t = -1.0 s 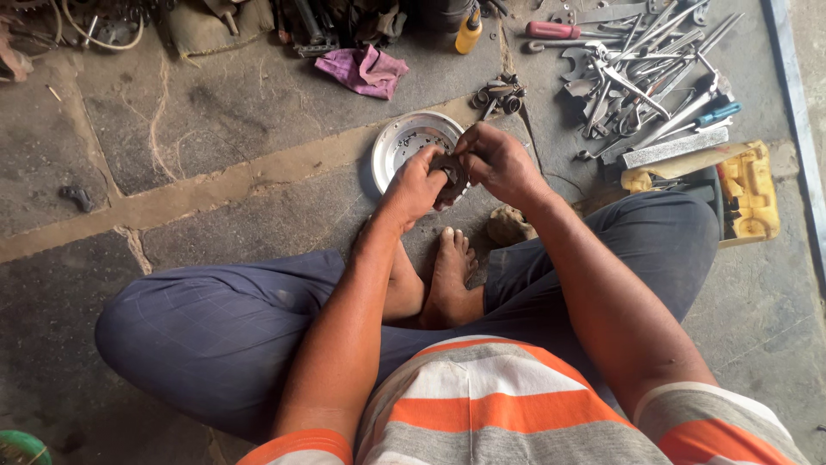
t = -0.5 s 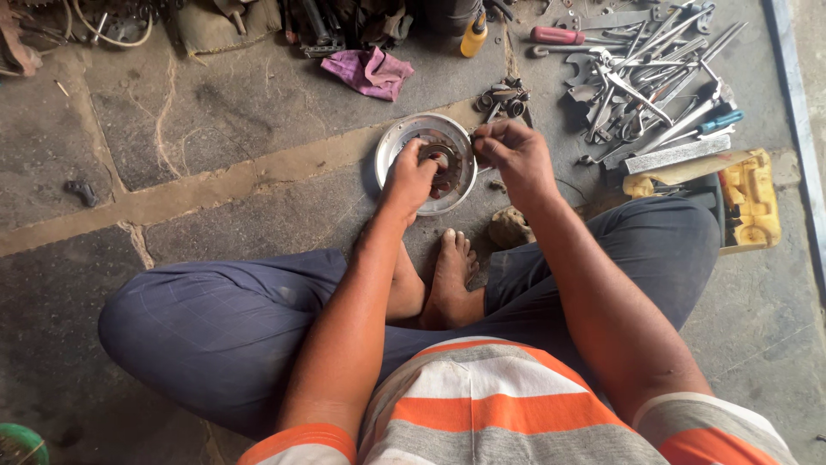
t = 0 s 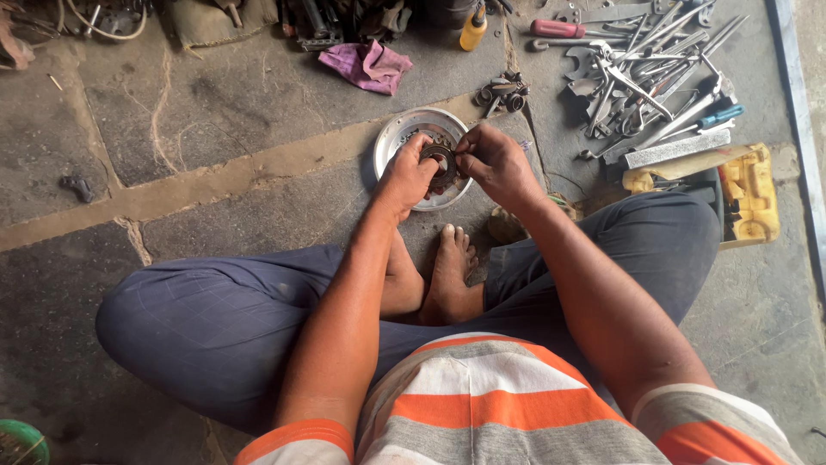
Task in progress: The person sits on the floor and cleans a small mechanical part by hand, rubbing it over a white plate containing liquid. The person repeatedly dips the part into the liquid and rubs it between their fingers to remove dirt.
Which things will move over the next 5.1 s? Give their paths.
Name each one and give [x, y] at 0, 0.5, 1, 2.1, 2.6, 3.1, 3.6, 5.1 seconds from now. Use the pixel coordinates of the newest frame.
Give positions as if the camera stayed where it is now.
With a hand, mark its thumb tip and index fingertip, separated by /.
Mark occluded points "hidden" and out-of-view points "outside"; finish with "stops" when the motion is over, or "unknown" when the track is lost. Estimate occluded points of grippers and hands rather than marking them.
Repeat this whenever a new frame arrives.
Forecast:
small toothed metal sprocket: [439, 167] [456, 195] [444, 147] [434, 154] [442, 157] [418, 142] [421, 126] [444, 175]
left hand: [437, 166]/[438, 153] [455, 191]/[453, 175] [444, 148]/[440, 139] [430, 149]/[431, 140] [440, 157]/[441, 139] [421, 146]/[413, 134] [422, 132]/[412, 120] [443, 178]/[437, 159]
right hand: [459, 161]/[460, 153] [458, 175]/[456, 165] [469, 139]/[475, 136] [489, 128]/[487, 120] [463, 146]/[465, 139] [507, 122]/[508, 118] [489, 134]/[488, 129] [456, 159]/[454, 148]

